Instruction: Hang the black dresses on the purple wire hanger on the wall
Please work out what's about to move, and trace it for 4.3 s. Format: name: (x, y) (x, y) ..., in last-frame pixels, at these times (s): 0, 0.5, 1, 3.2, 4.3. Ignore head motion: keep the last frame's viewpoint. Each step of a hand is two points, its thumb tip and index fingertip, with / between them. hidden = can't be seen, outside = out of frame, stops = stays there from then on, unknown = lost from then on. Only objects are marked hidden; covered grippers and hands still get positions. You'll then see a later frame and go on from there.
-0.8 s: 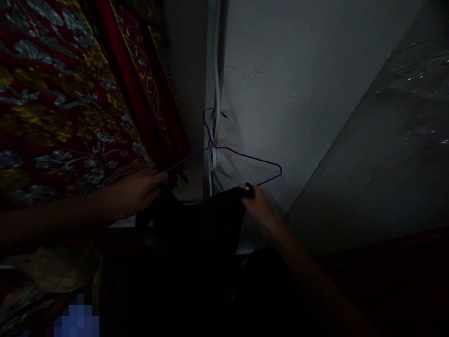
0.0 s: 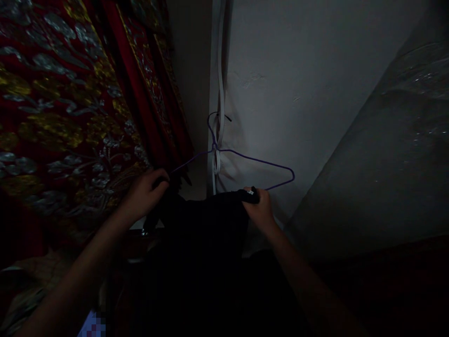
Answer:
black dress: (202, 251) (206, 259) (203, 263) hidden (242, 268)
purple wire hanger: (217, 168) (220, 169) (217, 169) hidden (269, 163)
left hand: (166, 184)/(168, 186) (150, 202)/(165, 182) (164, 169)/(176, 160) (184, 228)/(174, 209) (181, 224)/(200, 234)
right hand: (243, 197)/(251, 205) (246, 199)/(250, 204) (238, 208)/(233, 207) unknown

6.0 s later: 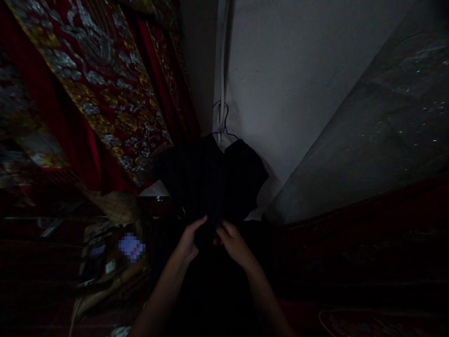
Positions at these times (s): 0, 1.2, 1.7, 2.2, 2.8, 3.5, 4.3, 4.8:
black dress: (213, 215) (217, 213) (219, 214) (210, 200) (219, 240) (216, 226) (214, 219) (225, 213)
left hand: (208, 216)/(213, 224) (219, 230)/(218, 232) (217, 170)/(222, 160) unknown
right hand: (214, 225)/(211, 230) (226, 179)/(225, 188) (226, 160)/(223, 169) (220, 191)/(218, 199) (215, 204)/(216, 195) (231, 164)/(227, 163) (245, 173)/(240, 173) unknown

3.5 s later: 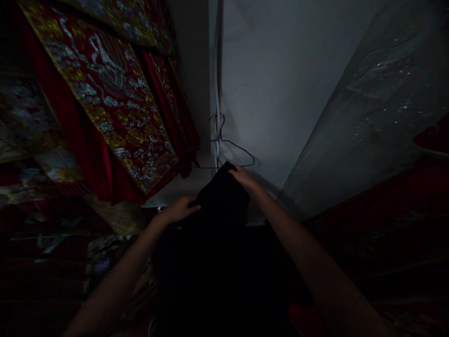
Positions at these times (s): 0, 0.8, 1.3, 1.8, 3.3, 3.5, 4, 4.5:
black dress: (221, 229) (219, 222) (229, 215) (223, 215) (217, 215) (219, 211) (222, 219) (223, 217)
purple wire hanger: (219, 152) (223, 153) (222, 148) (221, 149) (213, 149) (214, 144) (218, 153) (217, 154)
left hand: (201, 211)/(200, 208) (198, 153)/(204, 150) (196, 146)/(198, 145) (187, 154)/(188, 157) (196, 182)/(201, 178) (194, 187)/(196, 182) (216, 191)/(210, 190) (194, 189)/(191, 194)
right hand: (230, 169)/(227, 168) (244, 176)/(240, 177) unknown

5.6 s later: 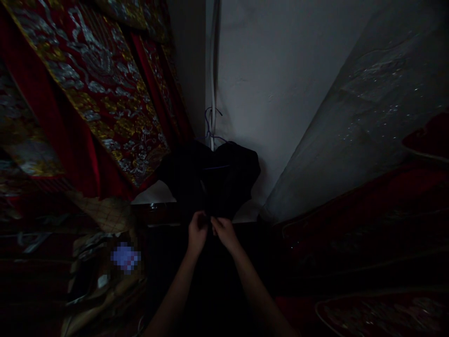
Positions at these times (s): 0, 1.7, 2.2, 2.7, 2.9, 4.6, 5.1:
black dress: (212, 215) (203, 207) (209, 242) (217, 225) (210, 225) (215, 212) (211, 209)
left hand: (206, 221)/(205, 215) (163, 177)/(165, 183) (201, 197)/(203, 198) (212, 212)/(214, 213) (206, 209)/(208, 206) (186, 146)/(191, 139) (179, 144)/(179, 146)
right hand: (211, 216)/(213, 229) (214, 196)/(212, 206) (204, 213)/(205, 201) (219, 167)/(212, 163) (221, 164)/(215, 163) unknown

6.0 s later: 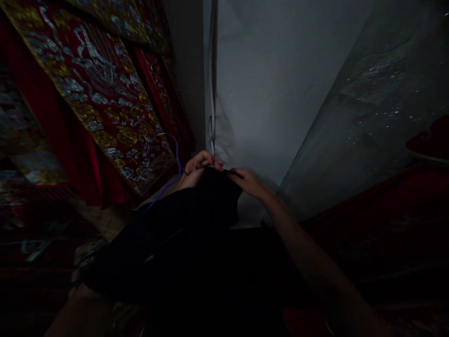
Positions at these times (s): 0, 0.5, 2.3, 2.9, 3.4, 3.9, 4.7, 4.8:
black dress: (189, 229) (221, 217) (211, 220) (211, 216) (214, 216) (205, 211) (214, 248) (223, 244)
purple wire hanger: (175, 176) (228, 143) (216, 155) stops
left hand: (210, 163)/(209, 165) (185, 183)/(192, 183) unknown
right hand: (225, 177)/(222, 178) (276, 151)/(272, 156) (202, 221)/(204, 234) (220, 161)/(222, 170) (216, 172)/(215, 182) (214, 208)/(214, 218) (216, 216)/(216, 220) (223, 204)/(224, 208)

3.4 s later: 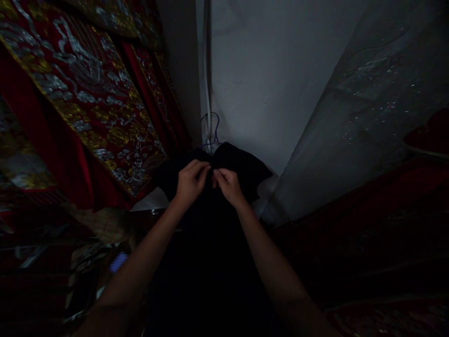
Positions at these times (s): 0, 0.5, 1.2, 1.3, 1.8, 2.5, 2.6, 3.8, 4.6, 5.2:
black dress: (212, 215) (203, 210) (212, 247) (221, 243) (219, 237) (209, 227) (210, 228) (214, 227) (218, 223) (221, 215)
purple wire hanger: (213, 148) (213, 148) (213, 148) (213, 148) (213, 148) (213, 148) (213, 148) (228, 154) (218, 155) (215, 154)
right hand: (213, 170)/(212, 181) (212, 207)/(212, 217) (213, 215)/(214, 218) (221, 202)/(222, 206) (221, 184)/(216, 187) (233, 169)/(239, 175) (236, 170)/(243, 176) (240, 175)/(242, 182) (266, 170)/(269, 157) unknown

